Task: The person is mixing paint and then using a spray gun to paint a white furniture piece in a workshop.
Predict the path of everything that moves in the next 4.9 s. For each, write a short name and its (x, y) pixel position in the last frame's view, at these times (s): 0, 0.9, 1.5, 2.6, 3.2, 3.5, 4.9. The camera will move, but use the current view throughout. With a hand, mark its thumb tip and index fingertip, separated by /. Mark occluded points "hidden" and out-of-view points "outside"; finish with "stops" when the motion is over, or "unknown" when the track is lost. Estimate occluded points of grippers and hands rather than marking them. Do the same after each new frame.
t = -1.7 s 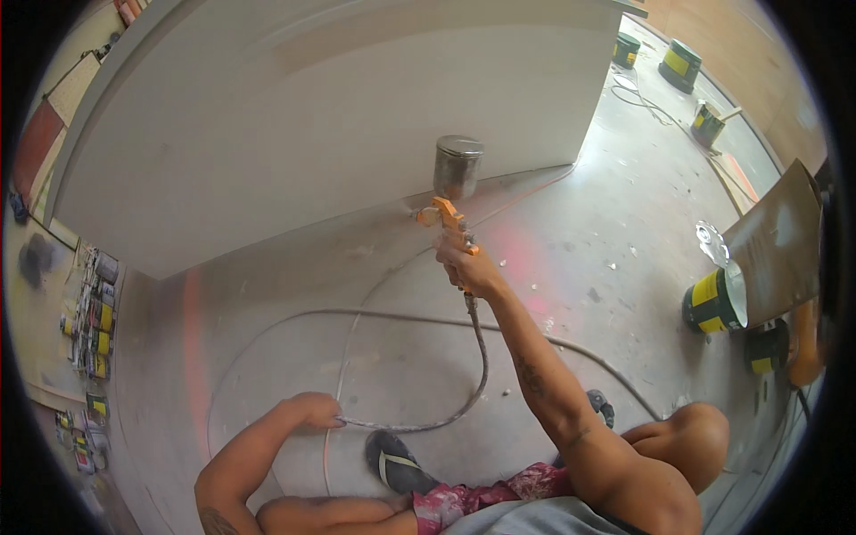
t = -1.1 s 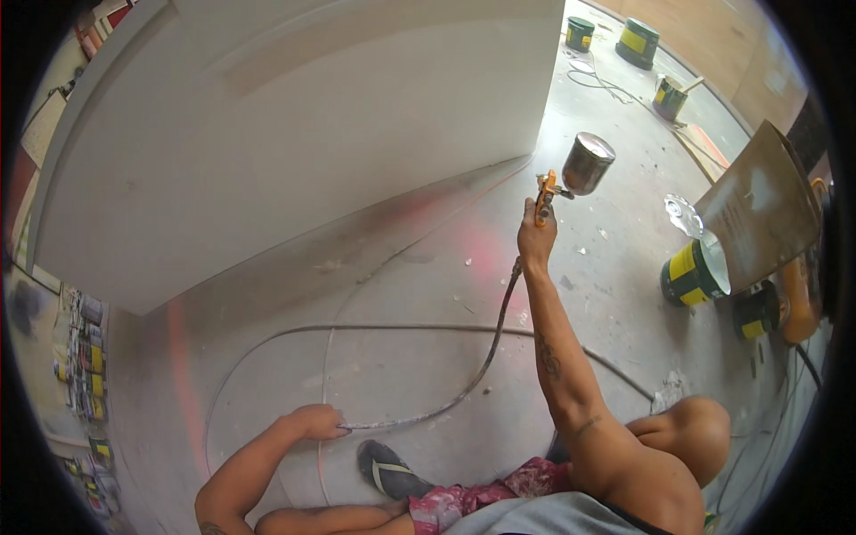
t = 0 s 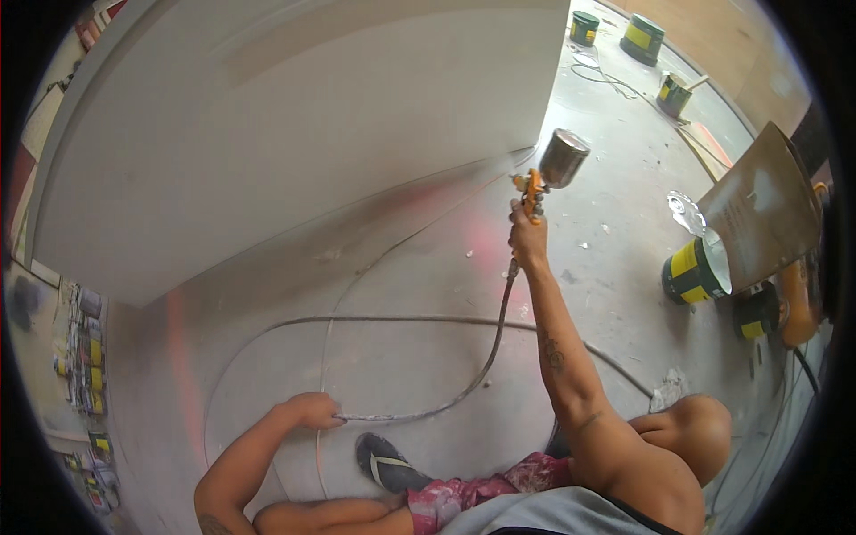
orange spray gun with metal cup: (538, 187) (497, 199) (381, 232) (555, 169) (513, 150) (599, 129) (541, 102)
gray air hose: (451, 404) (441, 413) (422, 433) (452, 383) (451, 383) (461, 353) (458, 365)
left hand: (342, 425)/(331, 421) (326, 422)/(316, 419) (318, 431)/(308, 428) (345, 406)/(335, 402) (349, 410)/(337, 407) (359, 401)/(349, 400) (366, 409)/(354, 407)
right hand: (513, 202)/(514, 215) (475, 215)/(478, 230) (373, 256)/(373, 265) (527, 189)/(526, 194) (485, 186)/(485, 194) (562, 144)/(559, 157) (505, 127)/(506, 135)

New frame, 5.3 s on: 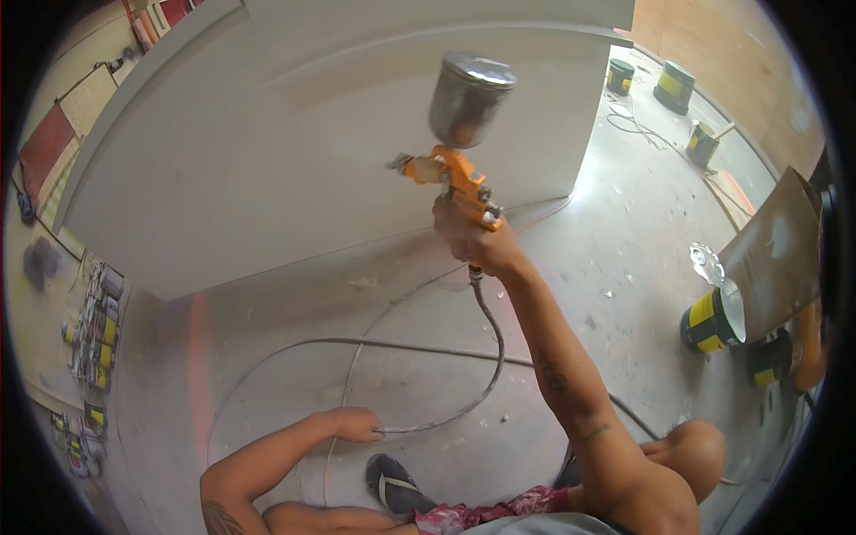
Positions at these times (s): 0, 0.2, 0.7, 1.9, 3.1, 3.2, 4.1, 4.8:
orange spray gun with metal cup: (456, 163) (538, 139) (672, 135) (502, 196) (702, 152) (700, 152) (701, 184) (647, 225)
gray air hose: (471, 405) (482, 400) (508, 361) (484, 408) (528, 348) (528, 351) (514, 360) (495, 413)
left hand: (383, 439)/(371, 435) (386, 436)/(373, 432) (405, 425)/(389, 423) (375, 438)/(367, 432) (439, 421)/(419, 426) (438, 421)/(419, 426) (427, 422)/(407, 426) (414, 432)/(396, 424)
right hand: (442, 214)/(438, 214) (504, 170)/(505, 182) (639, 134)/(629, 139) (491, 236)/(481, 230) (690, 157)/(677, 157) (689, 159)/(677, 159) (690, 188)/(676, 185) (643, 245)/(632, 251)

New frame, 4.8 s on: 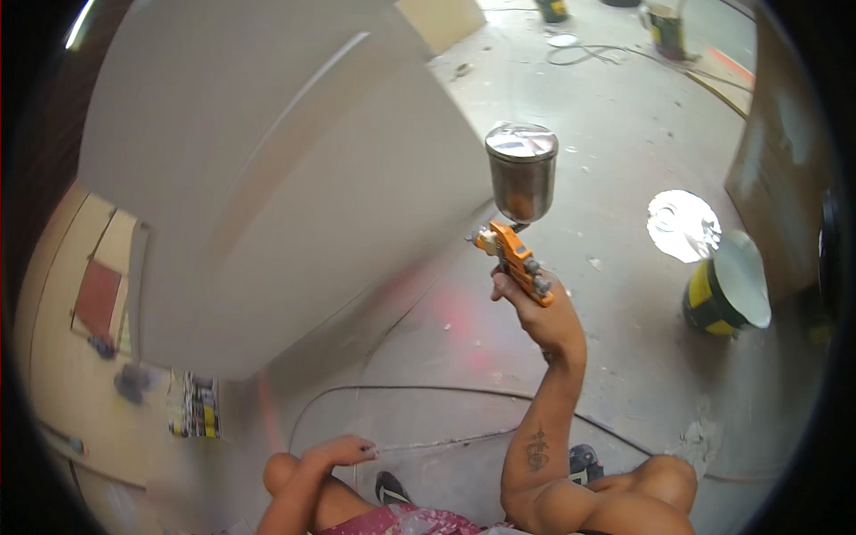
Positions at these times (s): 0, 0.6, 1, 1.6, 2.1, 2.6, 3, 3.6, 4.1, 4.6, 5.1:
orange spray gun with metal cup: (511, 238) (296, 339) (241, 373) (266, 393) (254, 396) (281, 401) (274, 391) (261, 399) (263, 408) (263, 407) (250, 400)
gray air hose: (448, 441) (438, 449) (392, 455) (407, 474) (403, 462) (382, 451) (362, 449) (362, 449) (362, 449) (374, 455) (394, 459)
left hand: (379, 457)/(376, 450) (348, 490)/(356, 476) (283, 452)/(295, 445) (318, 427)/(324, 426) (323, 433)/(323, 433) (309, 439)/(311, 442) (269, 413)/(282, 415) (240, 394)/(253, 395) (250, 399)/(262, 401) (334, 454)/(340, 440) (352, 462)/(361, 445)
right hand: (496, 276)/(498, 281) (307, 380)/(304, 368) (238, 401)/(260, 386) (272, 411)/(282, 414) (258, 415)/(266, 419) (278, 418)/(284, 414) (273, 412)/(275, 406) (261, 421)/(264, 415) (259, 428)/(266, 423) (259, 427)/(264, 419) (248, 418)/(260, 411)

